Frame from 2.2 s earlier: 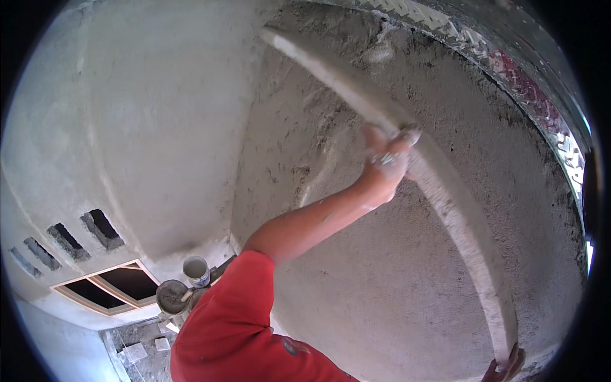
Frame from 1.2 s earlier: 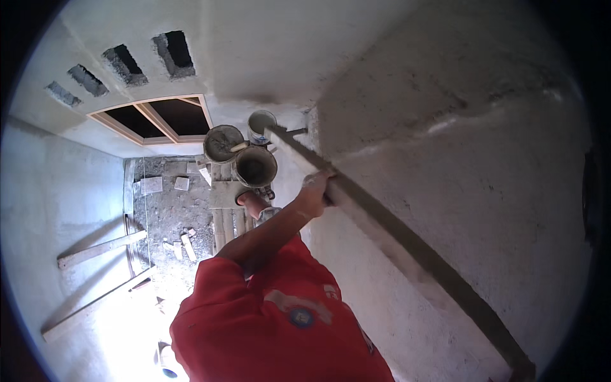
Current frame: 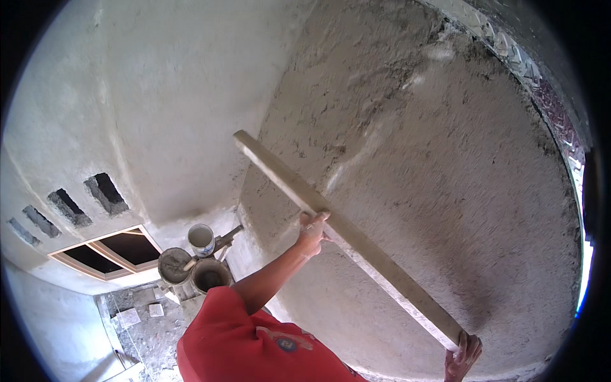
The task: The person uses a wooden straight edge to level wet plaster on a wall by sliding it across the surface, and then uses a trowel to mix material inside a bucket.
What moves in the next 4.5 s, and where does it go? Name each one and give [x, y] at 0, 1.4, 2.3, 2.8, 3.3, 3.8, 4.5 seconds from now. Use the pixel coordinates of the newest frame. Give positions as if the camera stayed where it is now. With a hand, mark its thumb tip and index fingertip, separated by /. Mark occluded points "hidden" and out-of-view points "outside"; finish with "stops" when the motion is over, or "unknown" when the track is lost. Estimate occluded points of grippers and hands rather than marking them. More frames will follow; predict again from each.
long wooden straight edge: [341, 232] [346, 199] [386, 168] [390, 166] [392, 165] [423, 142] [445, 105]
left hand: [328, 212]/[321, 211] [335, 181]/[329, 182] [377, 145]/[364, 146] [380, 142]/[367, 143] [383, 143]/[372, 142] [417, 115]/[405, 116] [437, 71]/[396, 61]
right hand: [454, 347]/[465, 332] [440, 329]/[448, 310] [464, 329]/[478, 311] [465, 330]/[481, 310] [468, 331]/[484, 313] [475, 324]/[494, 312] [484, 313]/[503, 306]

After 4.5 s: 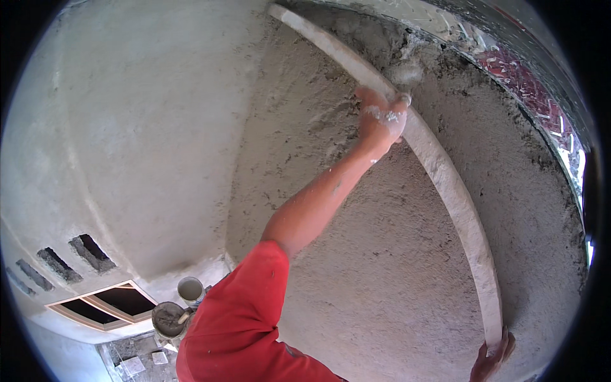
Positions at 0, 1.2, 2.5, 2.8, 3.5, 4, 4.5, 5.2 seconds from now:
long wooden straight edge: [418, 136] [446, 203] [281, 351] [254, 343] [252, 346] [247, 330] [237, 340] [229, 313]
left hand: [404, 96]/[356, 93] [452, 187]/[432, 175] [254, 322]/[260, 321] [243, 334]/[241, 330] [222, 332]/[226, 332] [226, 323]/[231, 325] [224, 328]/[228, 330] [234, 327]/[205, 309]
right hand: [486, 340]/[506, 329] [474, 377]/[490, 366] outside/[510, 375] [378, 380]/[387, 353] [333, 377]/[321, 351] [309, 324]/[305, 307] [313, 358]/[314, 320] [224, 306]/[250, 279]

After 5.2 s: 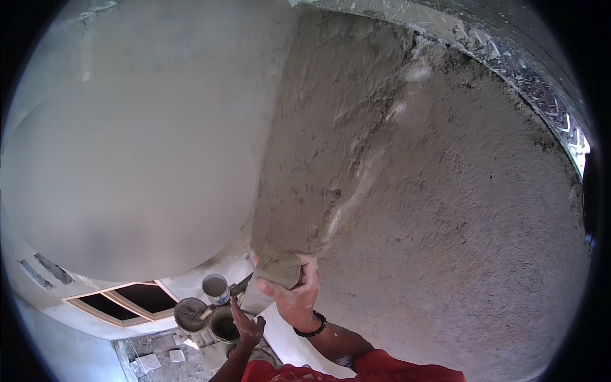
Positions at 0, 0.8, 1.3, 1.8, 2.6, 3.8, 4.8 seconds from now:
long wooden straight edge: [258, 298] [213, 270] [190, 268] [170, 260] [166, 259] [155, 275] [169, 317]
left hand: [260, 316]/[232, 298] [236, 302]/[217, 290] [226, 304]/[208, 292] [209, 297]/[192, 283] [203, 292]/[187, 279] [204, 291]/[196, 282] [192, 317]/[178, 305]
right hand: [258, 283]/[284, 259] [348, 377]/[353, 370] outside [343, 376]/[345, 374] [321, 354]/[324, 353] [327, 357]/[329, 356] [248, 320]/[249, 319]

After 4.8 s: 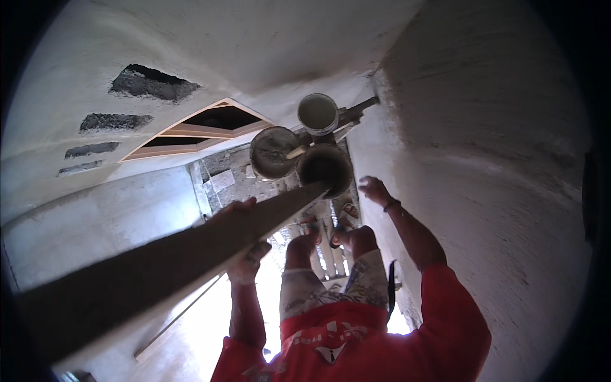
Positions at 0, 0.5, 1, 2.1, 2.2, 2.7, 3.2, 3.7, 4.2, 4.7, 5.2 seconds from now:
long wooden straight edge: [215, 246] [244, 227] [226, 245] [244, 242] [244, 241] [229, 240] [188, 236] [200, 234] [186, 249] [158, 214] [172, 260]
wooden-handled trowel: [289, 155] [283, 148] [277, 156] [334, 176] [333, 166] [346, 181] [283, 220] [336, 188] [335, 176] [301, 199] [336, 177]
left hand: [267, 238]/[238, 207] [249, 264]/[209, 236] [236, 255]/[210, 239] [233, 257]/[217, 238] [232, 256]/[214, 237] [228, 253]/[200, 228] [205, 219]/[188, 222] [195, 239]/[183, 226] [178, 258]/[164, 244] [190, 197]/[163, 197] [108, 321]/[86, 271]
right hand: [357, 187]/[359, 184] [297, 153]/[298, 152] [305, 164]/[306, 161] [342, 198]/[346, 195] [342, 199]/[344, 194] [349, 204]/[352, 196] [300, 270]/[303, 250] [322, 221]/[323, 210] [330, 212]/[331, 199] [361, 219]/[352, 201] [352, 196]/[355, 193]

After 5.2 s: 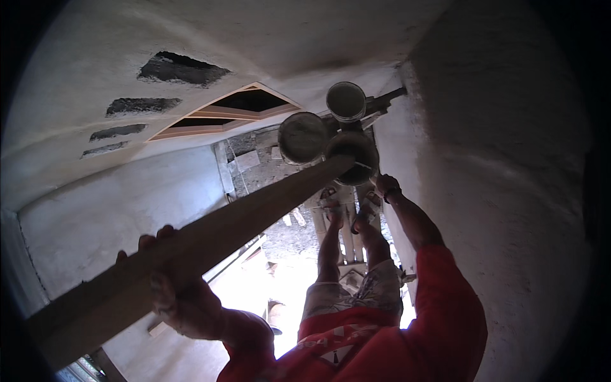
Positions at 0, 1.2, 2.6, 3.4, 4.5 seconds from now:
long wooden straight edge: [215, 237] hidden [498, 323] [489, 228] [478, 192]
wooden-handled trowel: [363, 166] [309, 143] stops
left hand: [151, 293]/[126, 247] [493, 334]/[509, 344] [501, 252]/[502, 248] [482, 172]/[475, 174] [470, 146]/[457, 151]
right hand: [377, 186]/[380, 182] [496, 359]/[552, 265] outside [465, 369]/[466, 360] [459, 333]/[454, 326]

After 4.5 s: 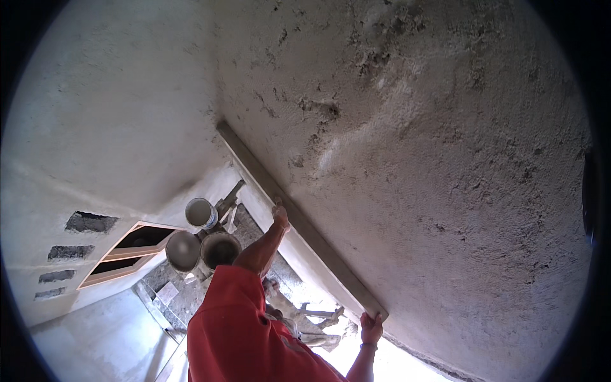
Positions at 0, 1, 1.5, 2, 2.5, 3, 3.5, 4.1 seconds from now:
long wooden straight edge: [299, 222] [329, 195] [319, 214] [332, 191] [358, 181] [330, 194] [348, 160] [368, 148]
left hand: [276, 198]/[278, 205] [319, 181]/[319, 192] [300, 192]/[305, 200] [320, 174]/[317, 184] [348, 161]/[338, 168] [318, 174]/[316, 183] [344, 143]/[332, 150] [371, 133]/[353, 137]
right hand: [375, 316]/[369, 315] [401, 328]/[396, 322] [407, 328]/[399, 326] [410, 326]/[400, 326] [415, 330]/[406, 327] [407, 326]/[402, 318] [412, 320]/[406, 311] [424, 323]/[417, 314]

